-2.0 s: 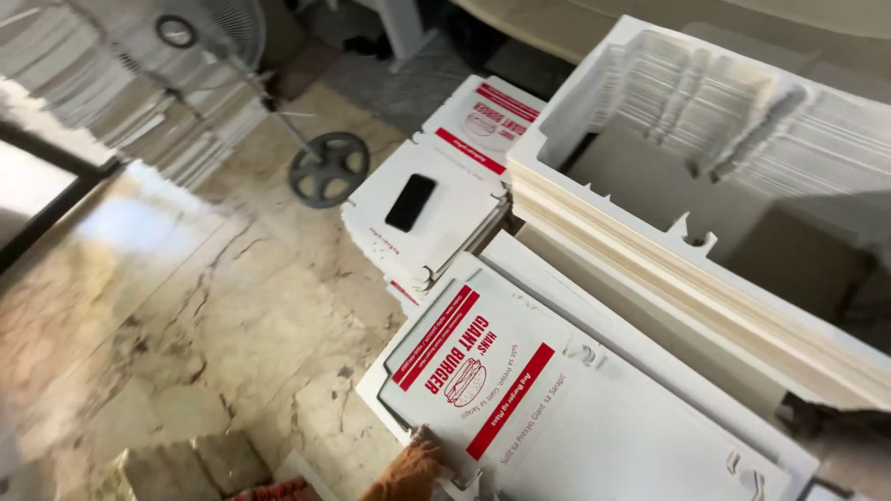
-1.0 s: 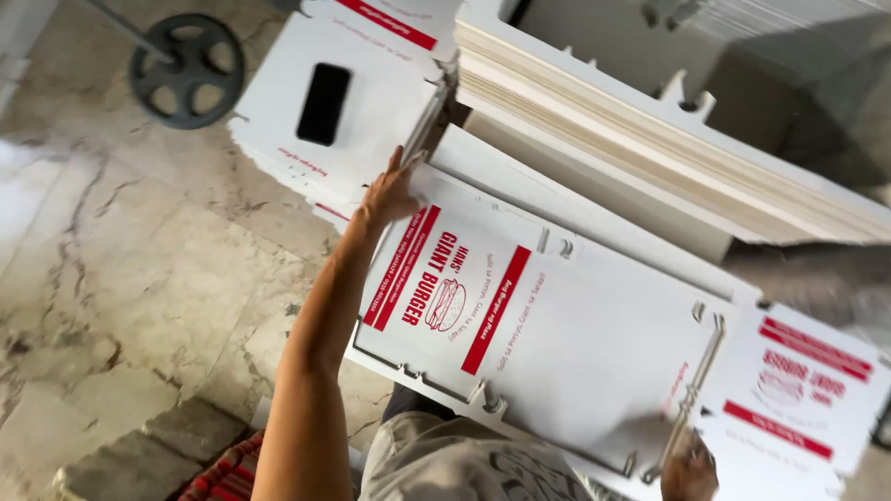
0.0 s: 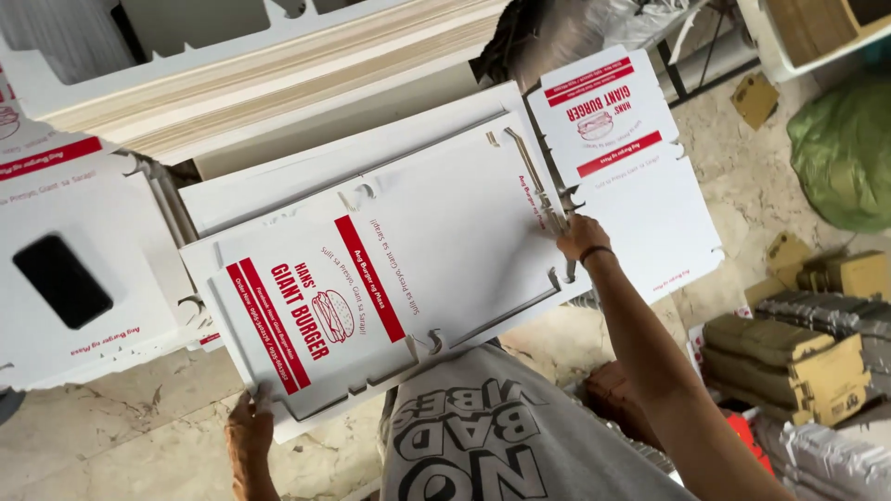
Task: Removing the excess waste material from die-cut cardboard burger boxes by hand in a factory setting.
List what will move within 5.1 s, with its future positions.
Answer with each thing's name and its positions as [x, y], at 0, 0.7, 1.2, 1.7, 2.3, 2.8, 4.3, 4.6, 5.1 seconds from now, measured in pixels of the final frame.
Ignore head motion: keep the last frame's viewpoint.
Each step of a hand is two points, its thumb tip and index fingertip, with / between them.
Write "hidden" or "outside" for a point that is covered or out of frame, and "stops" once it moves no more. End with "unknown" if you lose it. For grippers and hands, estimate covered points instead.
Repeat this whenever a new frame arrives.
white cardboard waste frame bunch: [390, 271] [397, 262] [405, 257] [401, 271] [431, 262] [402, 215] outside outside outside
left hand: [265, 381]/[269, 389] [265, 387]/[259, 385] [269, 392]/[264, 394] [246, 395]/[240, 397] [236, 401]/[226, 401] [67, 323]/[73, 360] [6, 34]/outside [2, 16]/outside [105, 125]/[93, 103]
right hand: [567, 236]/[565, 203] [504, 130]/[495, 120] [522, 129]/[519, 100] [535, 229]/[550, 209] [563, 221]/[574, 224] [576, 64]/[592, 73] outside outside outside

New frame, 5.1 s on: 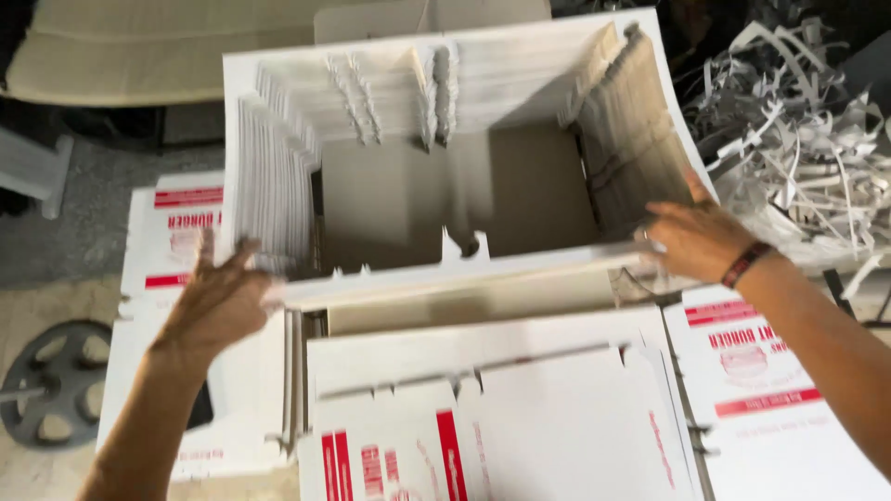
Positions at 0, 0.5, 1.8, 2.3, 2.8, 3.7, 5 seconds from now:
white cardboard waste frame bunch: [452, 156] [455, 190] stops
bunch of die-cut burger box blanks: [494, 445] [487, 455] [504, 464] outside [542, 452] [787, 426] [772, 409]
left hand: [276, 309]/[274, 284] outside/[305, 492] outside outside/[236, 487] [328, 389]/[306, 382] [759, 307]/[744, 269] [774, 450]/[731, 405]
right hand: [643, 252]/[645, 241] [638, 456]/[671, 418] outside outside outside outside [705, 370]/[723, 340]

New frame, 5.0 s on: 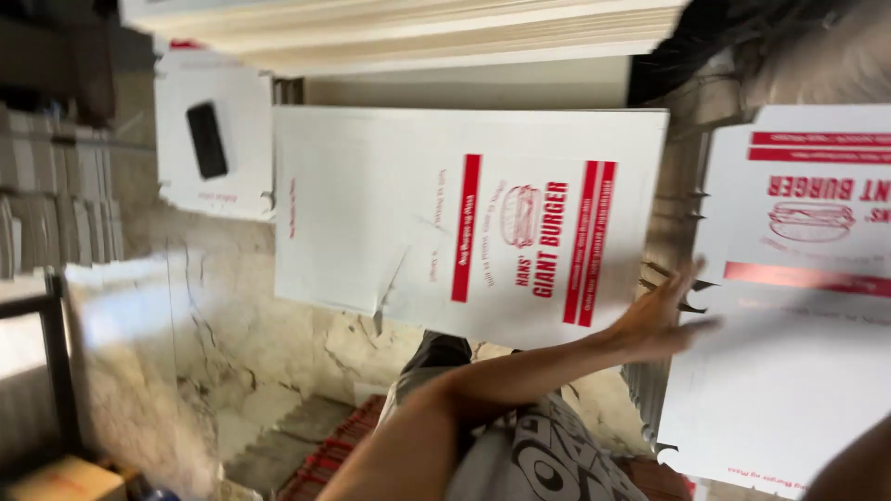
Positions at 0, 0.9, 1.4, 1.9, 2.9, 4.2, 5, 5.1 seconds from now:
bunch of printed sheets with waste borders: [452, 225] [417, 222] [417, 227] [451, 213] [424, 221] [420, 228] [412, 226] [443, 224]
left hand: [709, 327]/[700, 273] [312, 285]/[296, 251] [305, 276]/[297, 254] [303, 276]/[291, 249] [306, 278]/[283, 247] [278, 288]/[270, 255] [273, 271]/[267, 250] [251, 260]/[253, 258]
right hand: [725, 240]/[774, 208] [442, 294]/[436, 287] unknown

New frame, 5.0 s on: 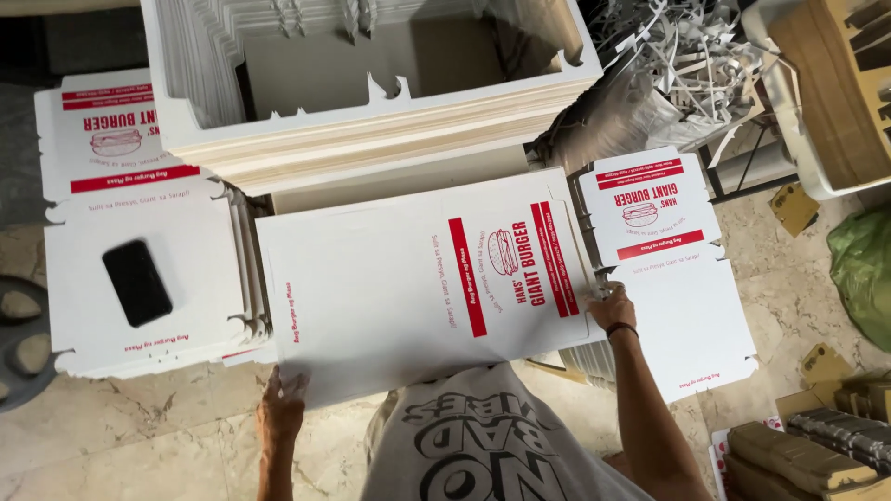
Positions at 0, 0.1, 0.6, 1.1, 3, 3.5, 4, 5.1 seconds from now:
bunch of printed sheets with waste borders: [432, 283] [431, 288] [438, 287] [436, 285] [427, 281] [429, 280] [430, 282] [469, 275]
left hand: [298, 376]/[271, 365] [266, 376]/[253, 381] [155, 293]/[110, 289] [244, 372]/[257, 366] unknown
right hand: [586, 300]/[605, 289] [580, 295]/[601, 288] [584, 290]/[607, 301] [612, 305]/[599, 310] [600, 313]/[611, 313] [586, 308]/[592, 318] [585, 314]/[578, 320] [594, 313]/[614, 343]

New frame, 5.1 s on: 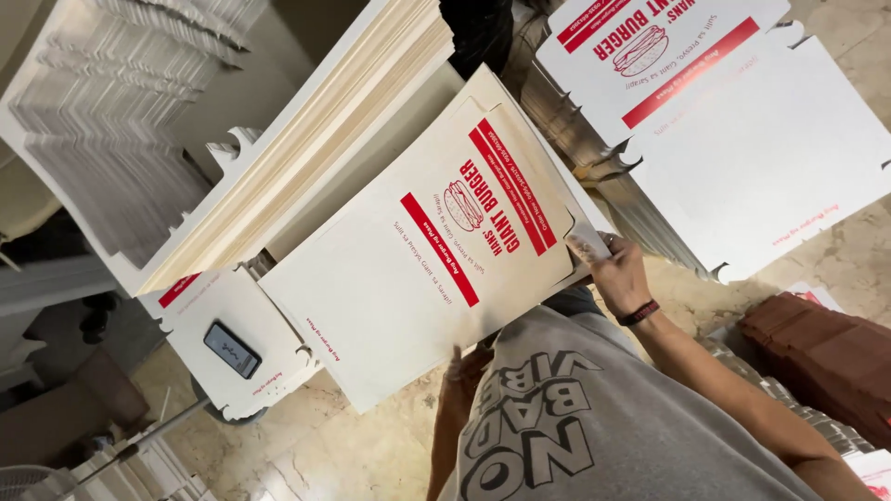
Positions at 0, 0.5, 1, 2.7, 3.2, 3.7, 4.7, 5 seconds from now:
bunch of printed sheets with waste borders: [429, 257] [431, 254] [418, 267] [422, 275] [440, 285] [435, 286] [429, 288] [430, 295]
left hand: [456, 347]/[485, 348] [374, 376]/[377, 356] [335, 392]/[341, 375] [341, 403]/[328, 396] [378, 420]/[362, 415] [380, 411]/[345, 403] [504, 227]/[467, 186] [449, 191]/[431, 171]
right hand: [576, 241]/[607, 270] [604, 226]/[604, 233] [602, 268]/[548, 271] [620, 221]/[627, 199] [626, 242]/[614, 236] [611, 259]/[603, 269] [629, 263]/[618, 271] [548, 185]/[583, 205]

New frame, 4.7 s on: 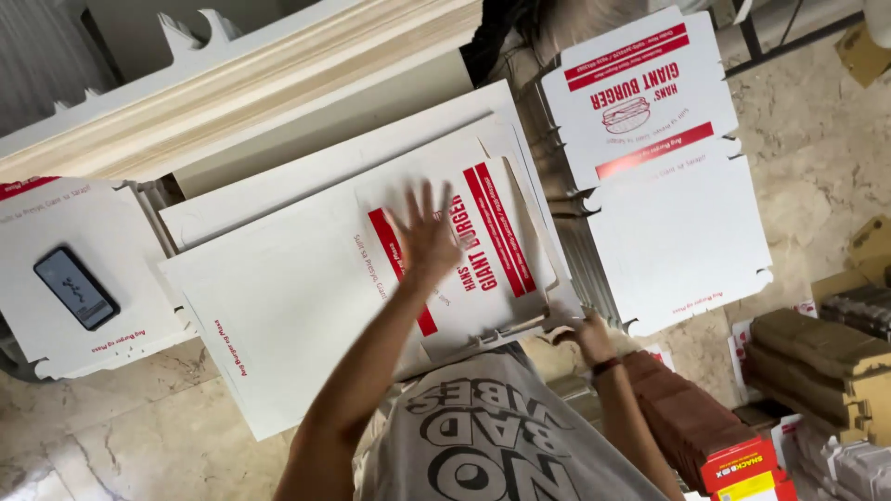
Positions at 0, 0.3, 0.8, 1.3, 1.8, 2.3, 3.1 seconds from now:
left hand: [471, 238]/[447, 185] [421, 184]/[406, 157] [445, 246]/[471, 202] [444, 247]/[456, 191] [442, 244]/[457, 193] [400, 348]/[441, 320] [406, 350]/[443, 342]
right hand: [570, 303]/[557, 307] [524, 210]/[544, 238] [494, 184]/[527, 196] [472, 149]/[494, 136] [459, 157]/[467, 138] [522, 348]/[522, 358] [438, 354]/[443, 376]

